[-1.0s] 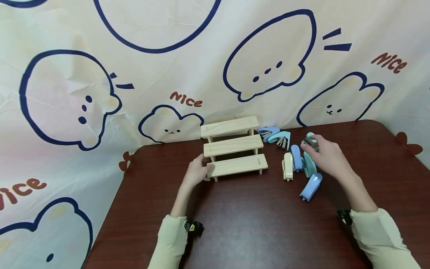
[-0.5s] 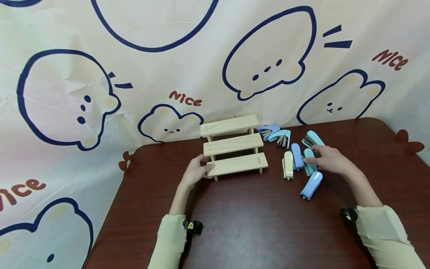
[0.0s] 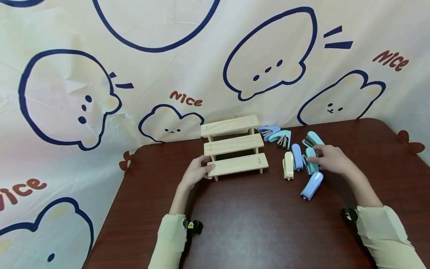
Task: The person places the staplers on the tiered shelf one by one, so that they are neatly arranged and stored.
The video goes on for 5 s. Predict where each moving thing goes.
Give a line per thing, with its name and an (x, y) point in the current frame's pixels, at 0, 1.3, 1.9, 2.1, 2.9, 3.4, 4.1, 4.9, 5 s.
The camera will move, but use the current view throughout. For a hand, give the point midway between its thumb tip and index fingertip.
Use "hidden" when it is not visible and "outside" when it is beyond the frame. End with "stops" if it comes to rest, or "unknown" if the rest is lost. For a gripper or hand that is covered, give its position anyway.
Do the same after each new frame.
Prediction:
light teal mini stapler: (311, 160) (311, 148) (314, 129) (313, 122) (298, 112) (280, 115) (261, 115) (253, 118) (253, 118)
left hand: (210, 161) (209, 164) (211, 165) (210, 165) (210, 167) stops
right hand: (306, 154) (312, 140) (318, 119) (319, 113) (303, 107) (284, 107) (259, 108) (247, 113) (247, 113)

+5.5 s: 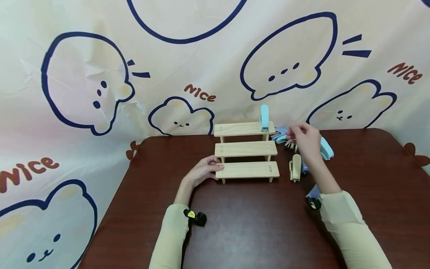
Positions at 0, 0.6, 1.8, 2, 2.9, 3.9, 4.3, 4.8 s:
periwinkle blue mini stapler: (304, 167) (304, 167) (304, 167) (304, 167) (314, 157) stops
right hand: (286, 125) (306, 135) (307, 145) (305, 147) (302, 152) stops

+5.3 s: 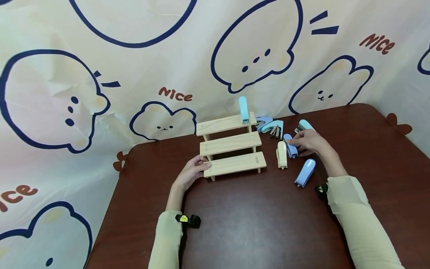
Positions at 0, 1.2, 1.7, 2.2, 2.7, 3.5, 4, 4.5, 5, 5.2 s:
periwinkle blue mini stapler: (290, 146) (292, 144) (294, 143) (297, 141) (298, 140) (295, 137) (294, 126) (291, 116) (267, 111) (264, 109)
right hand: (285, 142) (287, 138) (290, 140) (292, 138) (294, 138) (291, 135) (292, 120) (290, 111) (270, 103) (268, 101)

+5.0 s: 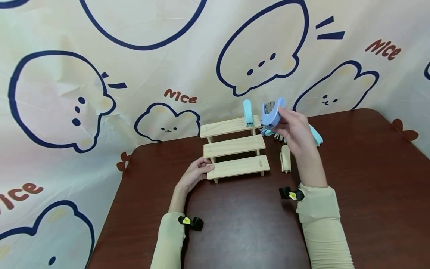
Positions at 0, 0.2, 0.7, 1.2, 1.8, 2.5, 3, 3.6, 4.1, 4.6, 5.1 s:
periwinkle blue mini stapler: (272, 114) (269, 112) (256, 114) (235, 114) (229, 117) stops
right hand: (274, 107) (273, 104) (257, 108) (233, 109) (227, 116) (221, 115) (220, 116) (227, 109) (273, 120) (310, 119) (318, 124)

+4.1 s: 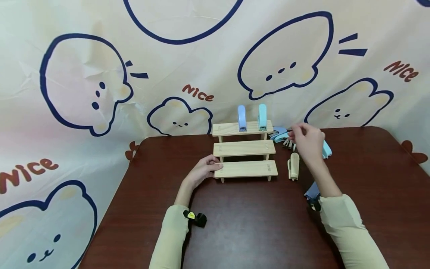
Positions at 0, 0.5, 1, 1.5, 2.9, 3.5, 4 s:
right hand: (288, 126) (323, 129) (330, 135) (326, 138) (321, 145) (320, 146) (318, 147)

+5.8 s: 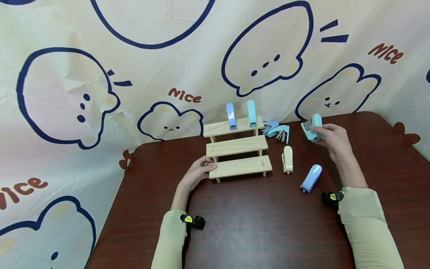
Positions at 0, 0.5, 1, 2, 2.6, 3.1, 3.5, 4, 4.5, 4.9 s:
light teal mini stapler: (312, 129) (310, 124) (309, 121) (306, 113) (289, 111) (283, 113) (271, 109) (247, 108) (219, 118) (211, 123)
right hand: (307, 126) (306, 122) (305, 119) (306, 108) (289, 108) (284, 109) (273, 104) (246, 104) (214, 115) (204, 121)

